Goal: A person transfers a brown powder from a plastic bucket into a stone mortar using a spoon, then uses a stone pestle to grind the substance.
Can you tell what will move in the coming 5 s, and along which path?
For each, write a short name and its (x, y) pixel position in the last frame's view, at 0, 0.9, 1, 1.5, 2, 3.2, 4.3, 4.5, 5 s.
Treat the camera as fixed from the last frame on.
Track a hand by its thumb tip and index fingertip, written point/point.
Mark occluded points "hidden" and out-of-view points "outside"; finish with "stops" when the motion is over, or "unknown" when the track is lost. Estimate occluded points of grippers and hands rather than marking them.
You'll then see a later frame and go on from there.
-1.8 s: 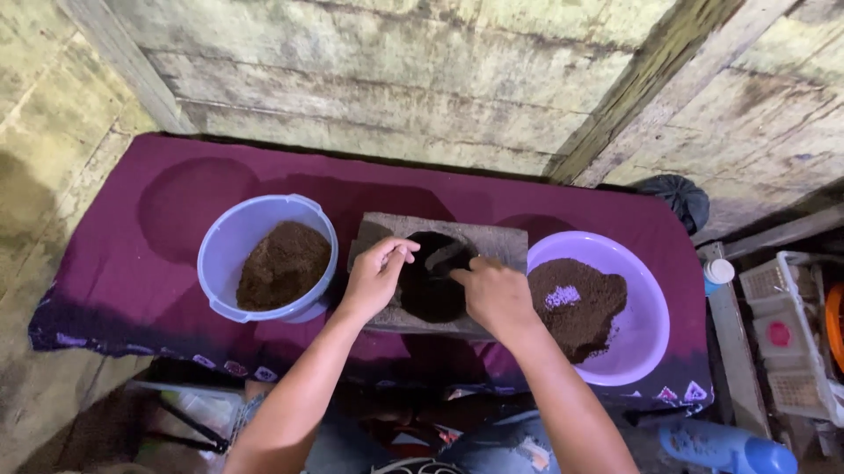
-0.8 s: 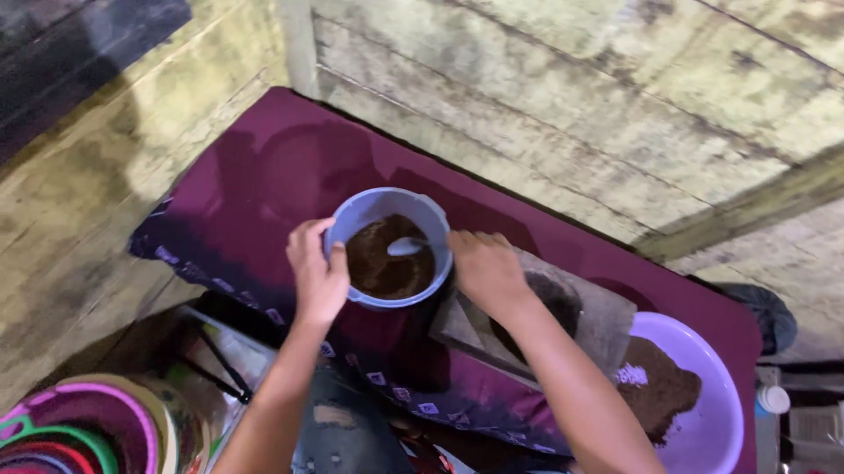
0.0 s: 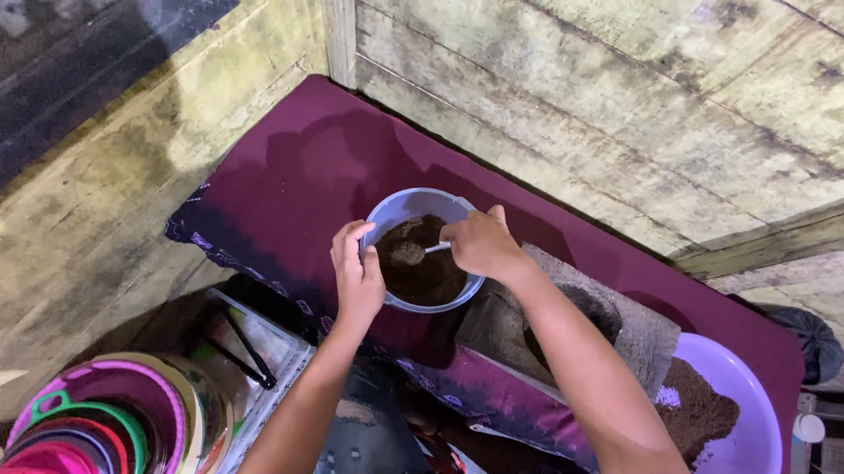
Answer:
metal spoon: (429, 249) (570, 288) (610, 307) (603, 345) hidden hidden (543, 281) (463, 255) (437, 265)
left hand: (371, 251)/(374, 227) (486, 261)/(538, 252) (523, 267)/(577, 263) (548, 295)/(564, 280) (556, 304)/(576, 303) (557, 306)/(578, 310) (425, 259)/(445, 241) (356, 247)/(372, 227) (365, 245)/(379, 228)
right hand: (454, 241)/(448, 250) (623, 279)/(600, 289) (670, 307)/(642, 314) (621, 360)/(620, 350) (605, 344)/(600, 333) (606, 350)/(599, 351) (596, 278)/(583, 273) (504, 249)/(494, 244) (444, 263)/(442, 264)

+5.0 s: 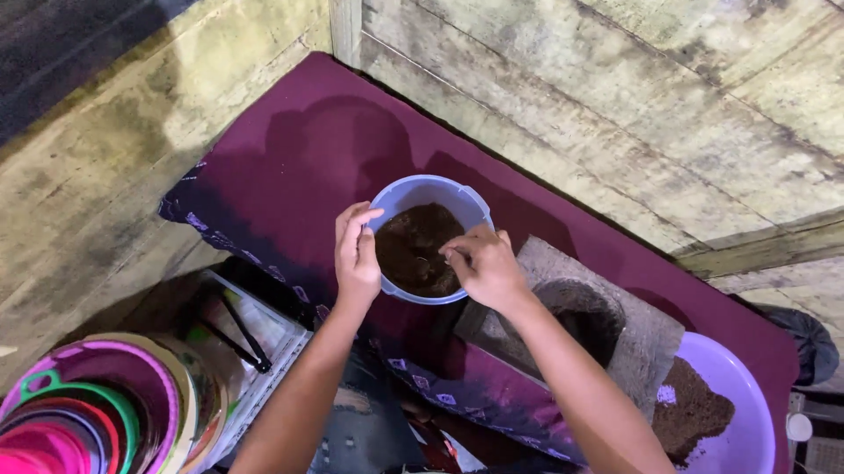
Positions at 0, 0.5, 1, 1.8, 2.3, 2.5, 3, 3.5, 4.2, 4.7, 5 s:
metal spoon: (439, 254) (436, 253) (455, 207) (620, 295) (627, 324) (629, 334) (615, 341) (592, 328) (394, 248) (422, 240) (439, 235)
left hand: (366, 231)/(381, 213) (364, 232)/(378, 218) (375, 198)/(384, 175) (518, 238)/(572, 240) (560, 306)/(585, 289) (564, 305)/(586, 292) (558, 295)/(585, 287) (540, 288)/(569, 285) (364, 228)/(371, 210) stops
right hand: (447, 252)/(445, 253) (460, 238)/(446, 241) (497, 186)/(480, 189) (688, 293)/(664, 288) (606, 374)/(596, 368) (641, 363)/(636, 353) (635, 356)/(627, 351) (656, 339)/(640, 332) (409, 241)/(404, 240) (403, 233)/(410, 246) (458, 241)/(453, 247)

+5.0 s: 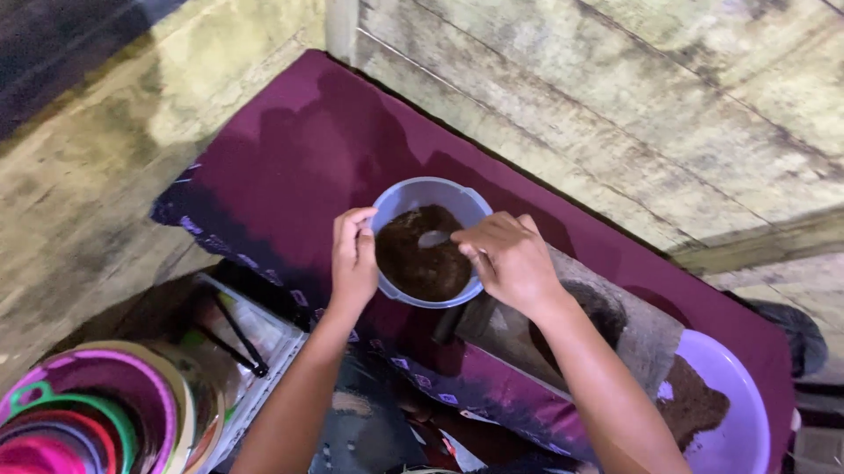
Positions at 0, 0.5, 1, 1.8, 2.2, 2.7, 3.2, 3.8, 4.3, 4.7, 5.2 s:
metal spoon: (443, 238) (447, 250) (450, 262) (460, 210) (461, 225) (472, 224) (490, 234) hidden hidden hidden (615, 338)
left hand: (364, 229)/(374, 213) (366, 230)/(377, 212) (366, 232)/(378, 213) (371, 222)/(378, 196) (380, 228)/(424, 210) (385, 208)/(428, 195) (416, 219)/(462, 207) (571, 293)/(592, 279) (581, 299)/(594, 296) (581, 298)/(592, 301) (484, 327)/(513, 335)
right hand: (462, 244)/(456, 250) (456, 255)/(454, 265) (475, 245)/(463, 252) (508, 186)/(482, 192) (505, 202)/(479, 210) (522, 203)/(497, 208) (547, 212)/(520, 220) (629, 351)/(622, 351) (623, 362)/(620, 356) (642, 358)/(643, 343) (598, 366)/(591, 346)

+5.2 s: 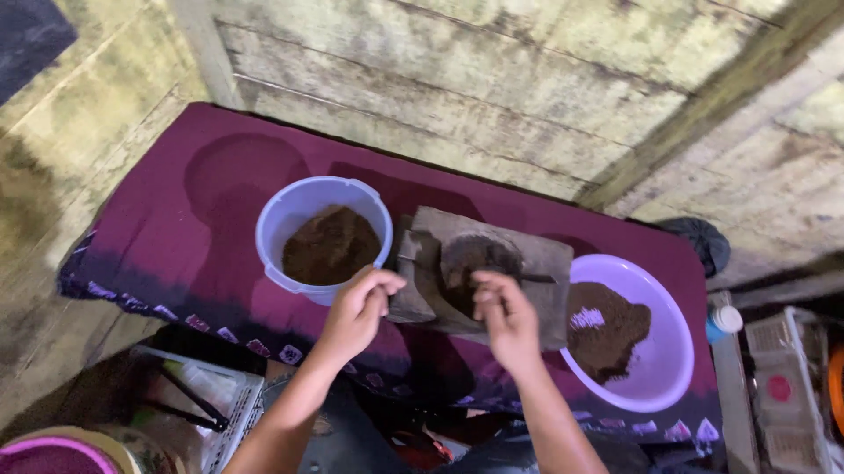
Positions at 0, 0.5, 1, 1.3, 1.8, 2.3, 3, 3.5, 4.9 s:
blue plastic bucket: (324, 237) (326, 234) (262, 205) stops
metal spoon: (525, 276) (525, 276) (525, 276) (525, 276) (506, 277) hidden hidden (488, 276) (481, 280)
dark stone pestle: (376, 285) (376, 285) (376, 285) (376, 285) (376, 285) (376, 285) (376, 285) (376, 285) (350, 241)
left hand: (376, 288)/(401, 287) (262, 241)/(260, 231) (188, 198)/(198, 196) (175, 233)/(196, 224) (303, 330)/(317, 324) (448, 209)/(440, 204) (429, 215)/(436, 210) (368, 275)/(368, 266) (342, 281)/(339, 279)
right hand: (488, 294)/(475, 278) (375, 214)/(377, 190) (313, 180)/(316, 163) (363, 212)/(359, 199) (532, 290)/(531, 281) (481, 275)/(474, 273) (499, 275)/(494, 275) (521, 258)/(541, 241) (501, 269)/(494, 255)

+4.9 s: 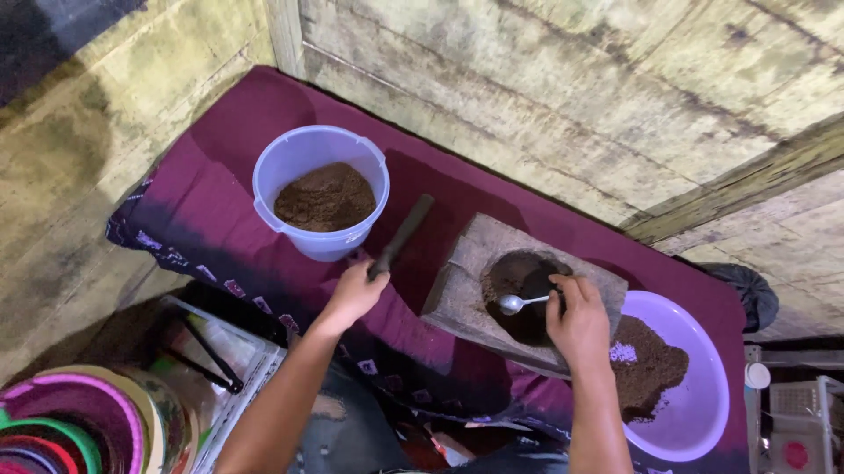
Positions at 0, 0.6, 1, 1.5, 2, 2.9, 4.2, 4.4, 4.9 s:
dark stone pestle: (401, 237) (472, 273) (527, 221) (517, 225) (510, 240) (576, 276) (556, 292) (532, 289) (566, 298)
left hand: (387, 275)/(383, 272) (408, 318)/(428, 286) (548, 218)/(557, 211) (513, 193)/(525, 191) (511, 209)/(521, 210) (612, 241)/(592, 277) (589, 279)/(553, 307) (558, 276)/(535, 297) (599, 294)/(575, 308)
right hand: (554, 294)/(550, 279) (584, 242)/(536, 222) (590, 267)/(561, 265) (560, 307)/(564, 297) (552, 305)/(545, 309) (571, 248)/(570, 251) stops

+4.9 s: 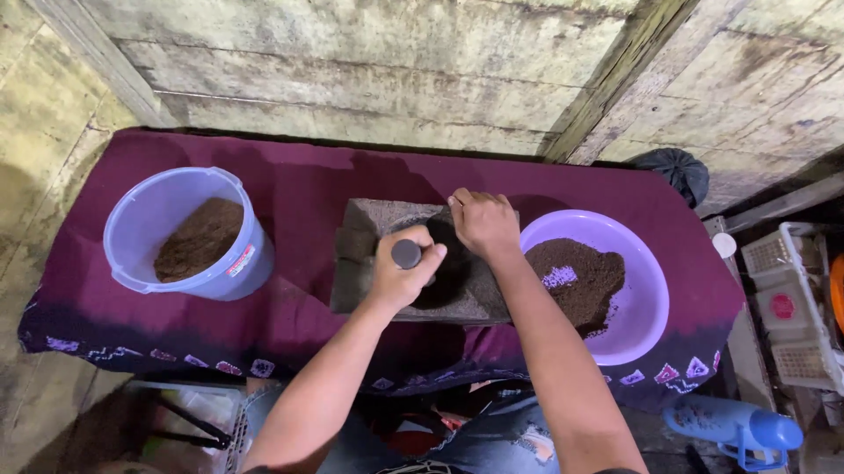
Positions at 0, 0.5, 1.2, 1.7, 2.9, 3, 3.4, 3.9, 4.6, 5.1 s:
dark stone pestle: (410, 259) (388, 275) (404, 245) (404, 242) (413, 242) (406, 243) (393, 274) (388, 267) (417, 267) (385, 271)
left hand: (443, 243)/(428, 264) (435, 252)/(401, 286) (433, 230)/(418, 253) (433, 226)/(418, 252) (446, 225)/(431, 252) (430, 220)/(414, 248) (429, 254)/(410, 282) (430, 239)/(410, 276) (447, 251)/(432, 273) (409, 250)/(396, 282)
right hand: (454, 202)/(458, 204) (453, 202)/(457, 204) (457, 197)/(454, 194) (450, 230)/(447, 236) (459, 200)/(461, 203) stops

